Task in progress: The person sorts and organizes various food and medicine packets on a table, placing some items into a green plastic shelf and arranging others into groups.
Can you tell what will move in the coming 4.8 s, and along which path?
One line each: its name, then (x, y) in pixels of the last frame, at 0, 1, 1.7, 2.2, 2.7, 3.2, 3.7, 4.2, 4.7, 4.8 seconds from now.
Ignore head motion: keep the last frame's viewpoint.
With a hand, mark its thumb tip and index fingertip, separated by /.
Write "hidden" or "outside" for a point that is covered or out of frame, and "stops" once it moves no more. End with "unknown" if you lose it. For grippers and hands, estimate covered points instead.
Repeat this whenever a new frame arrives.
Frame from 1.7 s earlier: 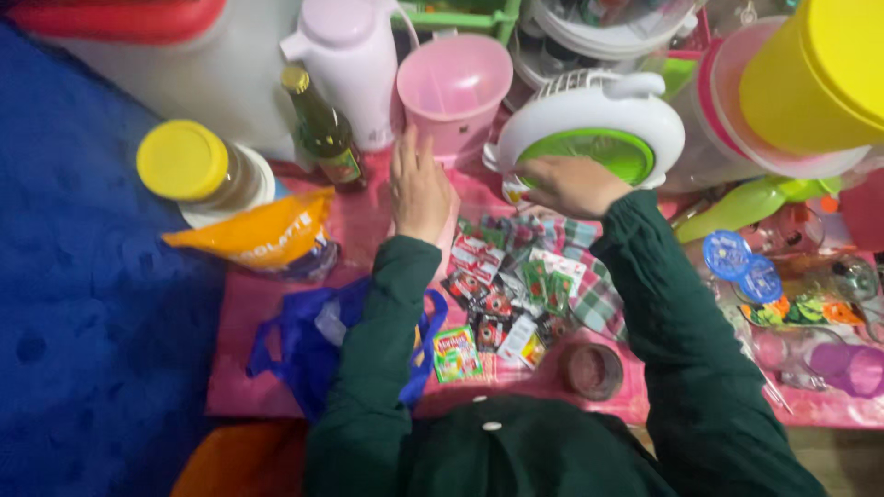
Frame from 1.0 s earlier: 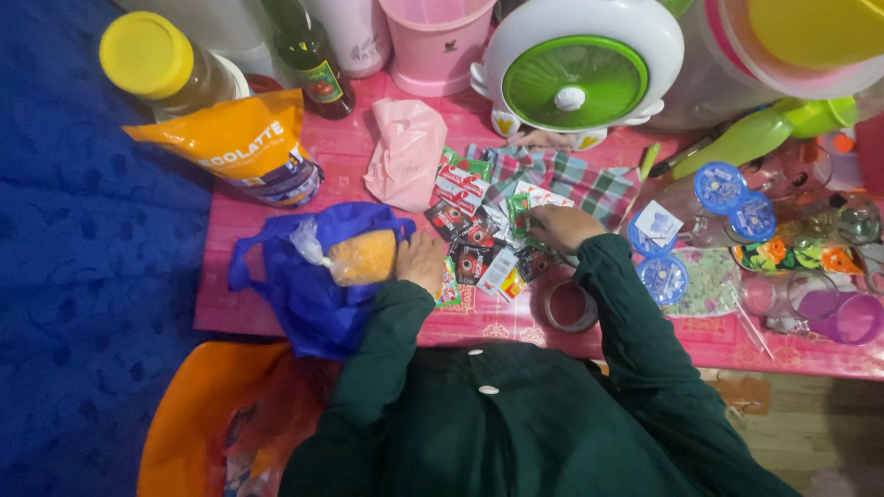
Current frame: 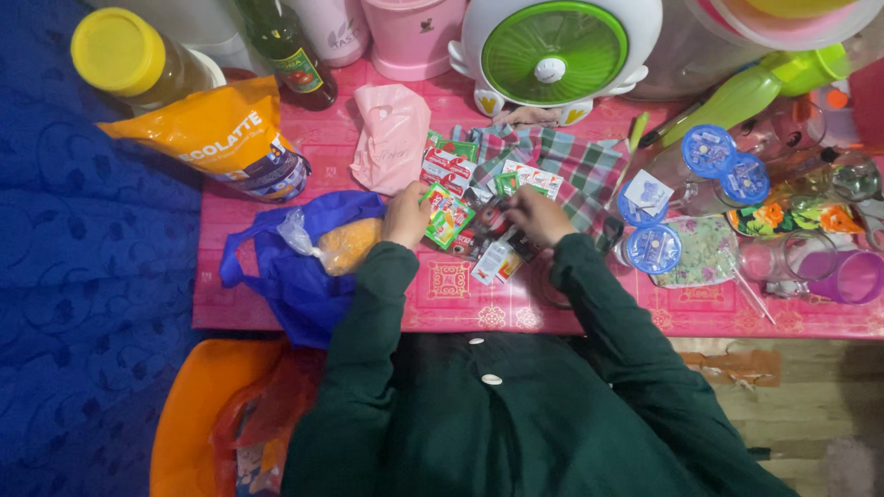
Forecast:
green Marimas drink sachet: (445, 215) (458, 144) outside hidden hidden hidden hidden hidden hidden hidden
black Nescafe sachets: (482, 231) (460, 231) stops
red and white sachets: (447, 168) (447, 168) (447, 168) (447, 168) (447, 168) (447, 168) (447, 168) (447, 168) (438, 183) (436, 186)
left hand: (427, 200)/(425, 190) (449, 153)/(452, 150) outside outside outside outside outside (435, 130)/(437, 113) (452, 183)/(465, 160) (447, 191)/(463, 172)
right hand: (510, 216)/(516, 205) (480, 161)/(485, 142) outside outside outside outside outside (537, 125)/(536, 112) (550, 203)/(552, 189) (552, 209)/(558, 194)

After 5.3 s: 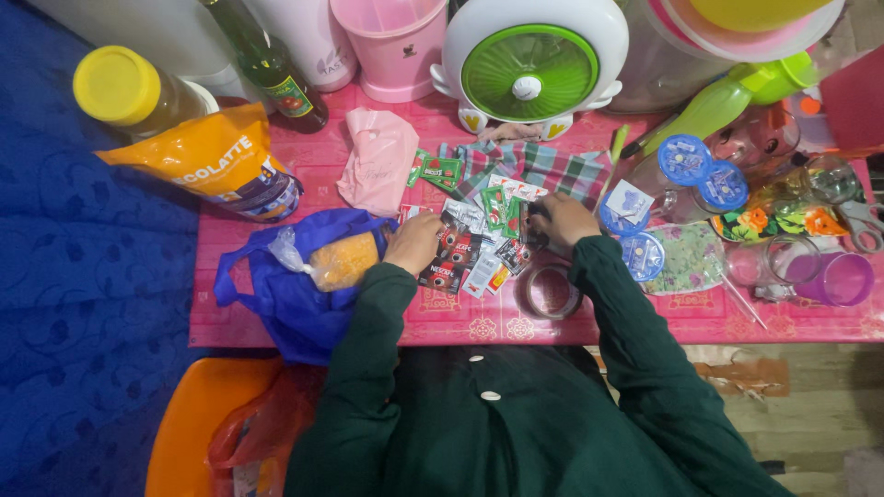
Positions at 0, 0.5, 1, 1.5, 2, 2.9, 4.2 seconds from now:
white pill blister pack with red print: (517, 191) (517, 191) (504, 197) (452, 155) (415, 13) outside hidden
left hand: (433, 236)/(439, 229) (463, 231)/(465, 210) (478, 190)/(482, 173) (450, 181)/(445, 180) (338, 64)/(312, 23) outside (382, 94)/(358, 47)
right hand: (536, 219)/(538, 203) (539, 193)/(540, 186) (530, 177)/(523, 169) (478, 175)/(478, 169) (455, 17)/(455, 5) outside (490, 75)/(486, 63)

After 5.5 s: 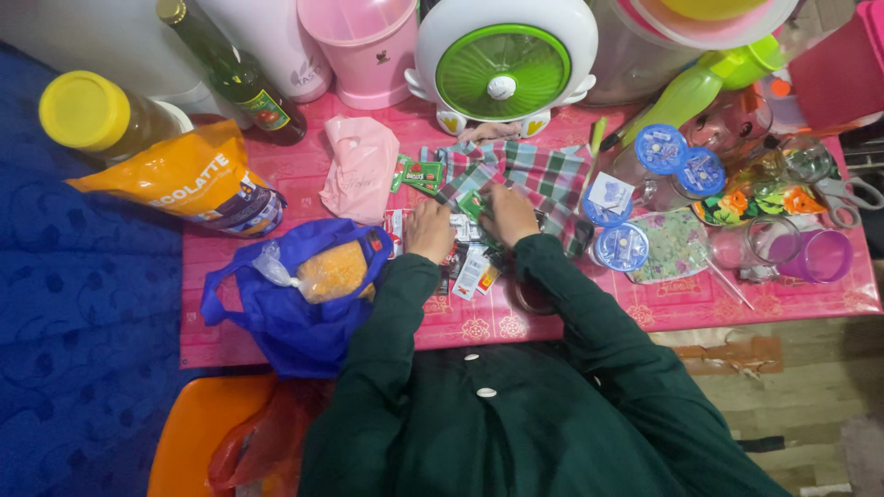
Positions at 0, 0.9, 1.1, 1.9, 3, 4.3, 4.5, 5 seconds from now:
blue-striped foil pill strip: (464, 228) (419, 179) (408, 179) (375, 183) (409, 160) (385, 185) (353, 170) (328, 139)
large silver pill strip: hidden hidden hidden (457, 220) (452, 183) (436, 196) (407, 171) outside
green medicine sachet strip: (472, 206) hidden hidden (496, 272) stops
left hand: (454, 231)/(448, 213) (411, 198)/(405, 185) (401, 198)/(393, 187) (372, 198)/(360, 184) (429, 188)/(429, 196) (371, 195)/(376, 193) (342, 184)/(344, 181) (314, 155)/(316, 148)
right hand: (483, 217)/(487, 192) (468, 212)/(466, 199) (458, 228)/(451, 219) (466, 211)/(465, 205) (473, 197)/(472, 176) (435, 175)/(421, 154) (425, 166)/(413, 141) outside

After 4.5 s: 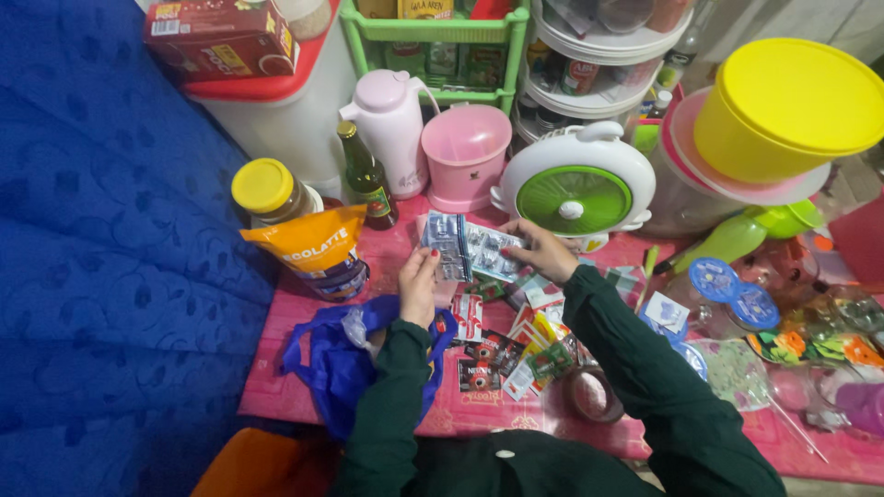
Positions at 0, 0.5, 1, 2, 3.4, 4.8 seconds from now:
blue-striped foil pill strip: (445, 246) (429, 222) (426, 172) (425, 163) (464, 129) hidden
large silver pill strip: (490, 251) (467, 103) (446, 80) hidden hidden hidden
left hand: (435, 255)/(435, 254) (416, 231)/(418, 226) (414, 185)/(417, 183) (416, 178)/(417, 171) (411, 135)/(398, 106) (394, 105)/(382, 68)
right hand: (505, 250)/(499, 230) (497, 103)/(496, 89) (472, 72)/(476, 62) (435, 84)/(436, 77) (479, 132)/(483, 121) (430, 83)/(424, 71)

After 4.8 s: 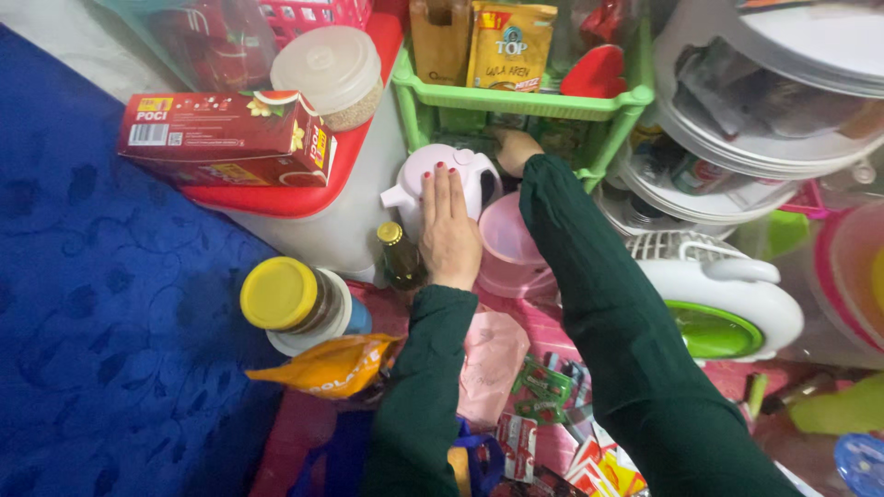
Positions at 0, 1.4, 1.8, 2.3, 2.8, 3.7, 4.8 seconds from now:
small silver pill strip: (659, 482) (659, 482) (659, 482) (671, 480) (638, 473) (618, 458) (516, 148)
left hand: (461, 215)/(451, 171) outside/(612, 476) (577, 493)/(601, 458) (604, 463)/(604, 439) (592, 442)/(597, 438) (562, 428)/(578, 419) (478, 212)/(447, 167)
right hand: (495, 149)/(487, 132) (669, 466)/(668, 446) (648, 461)/(659, 419) (680, 452)/(689, 437) (649, 450)/(646, 435) (633, 435)/(631, 433) (535, 152)/(542, 136)

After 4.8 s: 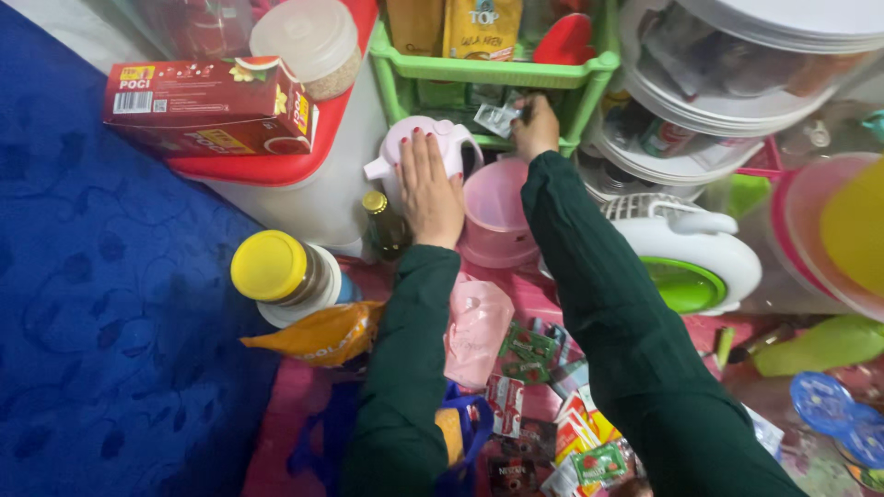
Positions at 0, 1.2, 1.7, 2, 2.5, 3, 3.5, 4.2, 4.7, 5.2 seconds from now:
bunch of yellow and red sachets: (581, 428) (581, 428) (581, 428) (581, 428) (595, 407) (571, 395) (567, 397) (573, 403) (614, 383) (618, 371)
black Nescafe sachets: (522, 458) (522, 458) (522, 458) hidden hidden hidden (537, 440) (547, 427) (555, 445) (565, 466)
red and white sachets: (504, 405) (504, 405) (504, 405) (504, 405) (504, 405) (504, 405) (516, 395) (519, 384) hidden hidden
left hand: (460, 178)/(429, 134) (467, 196)/(426, 146) (541, 355)/(537, 324) (584, 462)/(587, 396) (583, 463)/(596, 413) (564, 432)/(556, 382) (515, 453)/(534, 406) (532, 443)/(544, 397) (573, 427)/(561, 386) (584, 399)/(586, 382)
right hand: (515, 123)/(521, 106) (489, 152)/(481, 145) (627, 340)/(612, 329) (651, 396)/(646, 383) (646, 442)/(650, 400) (653, 411)/(652, 389) (593, 410)/(589, 390) (585, 426)/(591, 384) (631, 394)/(624, 377) (638, 387)/(640, 373)

